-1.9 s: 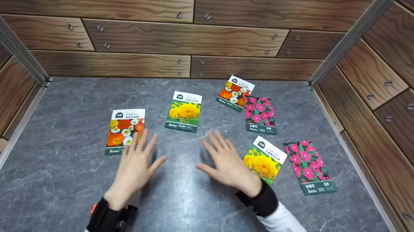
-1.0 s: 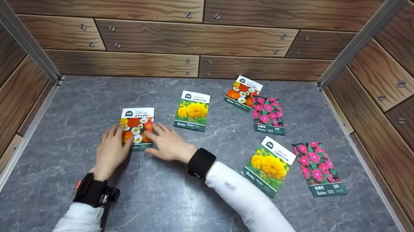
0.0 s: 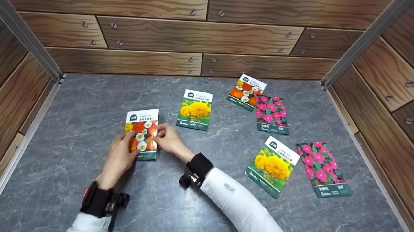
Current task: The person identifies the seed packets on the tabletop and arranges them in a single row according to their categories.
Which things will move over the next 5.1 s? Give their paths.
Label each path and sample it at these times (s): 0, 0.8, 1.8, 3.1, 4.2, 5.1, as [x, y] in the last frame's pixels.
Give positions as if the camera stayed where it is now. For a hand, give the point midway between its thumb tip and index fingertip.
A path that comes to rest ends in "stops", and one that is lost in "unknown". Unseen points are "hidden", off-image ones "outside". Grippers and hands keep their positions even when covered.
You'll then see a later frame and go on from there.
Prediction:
orange and white poppy seed packet: [141, 134] [136, 143] [140, 159] stops
orange and white poppy seed packet: [247, 92] [247, 92] [247, 92] [247, 92] [234, 107] [231, 123]
left hand: [145, 143] [130, 142] [143, 159] [156, 147] [199, 147] [231, 144]
right hand: [162, 136] [158, 144] [161, 158] [187, 142] [234, 134] [245, 128]

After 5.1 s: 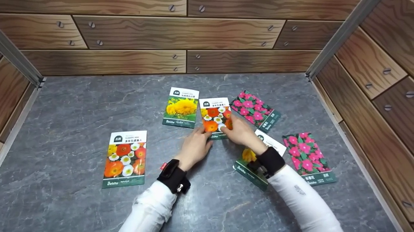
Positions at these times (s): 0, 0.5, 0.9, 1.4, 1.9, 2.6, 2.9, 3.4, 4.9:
orange and white poppy seed packet: [217, 119] [218, 113] [202, 118] [184, 131] [169, 141] [171, 155] [171, 156] [166, 156] [164, 156]
left hand: [219, 140] [216, 138] [193, 129] [174, 140] [163, 151] [166, 167] [171, 159] [171, 164] [168, 163]
right hand: [232, 122] [237, 121] [223, 128] [207, 132] [192, 140] [191, 159] [189, 161] [184, 165] [181, 165]

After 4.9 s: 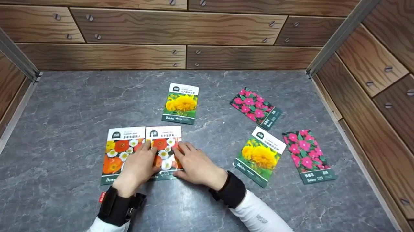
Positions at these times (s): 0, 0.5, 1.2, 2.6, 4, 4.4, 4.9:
yellow sunflower seed packet: [260, 156] [260, 156] [260, 156] [239, 146] [202, 139] [202, 141] [205, 144]
left hand: [167, 160] [167, 159] [193, 149] [233, 155] [193, 139] [195, 141] [206, 152]
right hand: [180, 161] [180, 161] [246, 153] [257, 132] [224, 135] [224, 137] [225, 140]

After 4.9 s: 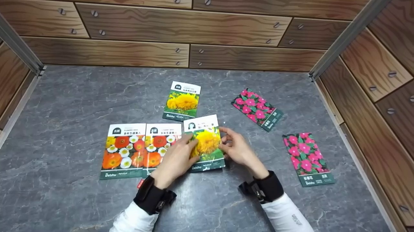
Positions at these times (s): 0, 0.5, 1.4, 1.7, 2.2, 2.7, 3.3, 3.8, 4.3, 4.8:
left hand: [206, 151] [203, 160] [202, 162] [202, 162] [202, 161] [202, 145] [181, 119] [183, 117] [182, 116] [176, 109]
right hand: [225, 140] [218, 149] [218, 151] [217, 151] [217, 150] [219, 143] [203, 119] [196, 107] [200, 101] [211, 107]

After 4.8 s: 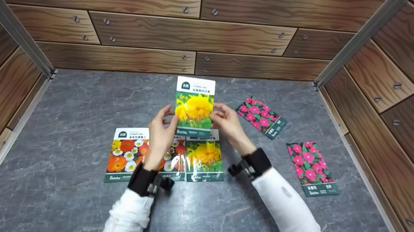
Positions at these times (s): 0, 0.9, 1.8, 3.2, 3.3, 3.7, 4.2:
yellow sunflower seed packet: [194, 107] [223, 128] [242, 139] [241, 151] stops
left hand: [182, 115] [212, 136] [231, 149] [233, 174] [233, 174] [234, 177] [235, 179]
right hand: [216, 114] [245, 134] [261, 142] [257, 152] [255, 152] [255, 154] [254, 156]

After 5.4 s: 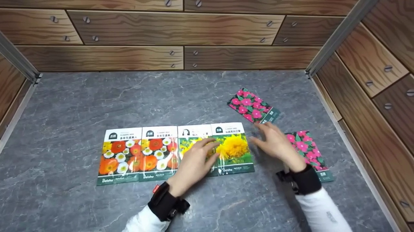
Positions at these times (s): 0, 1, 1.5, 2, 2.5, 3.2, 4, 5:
pink periwinkle seed packet: [254, 108] [255, 107] [238, 110] [234, 121] [243, 132] [260, 127] [269, 135] [265, 143]
left hand: [226, 151] [223, 132] [222, 126] [223, 129] [233, 136] [248, 136] [271, 158] [263, 166]
right hand: [257, 133] [274, 105] [260, 118] [256, 126] [264, 123] [279, 123] [286, 131] [279, 140]

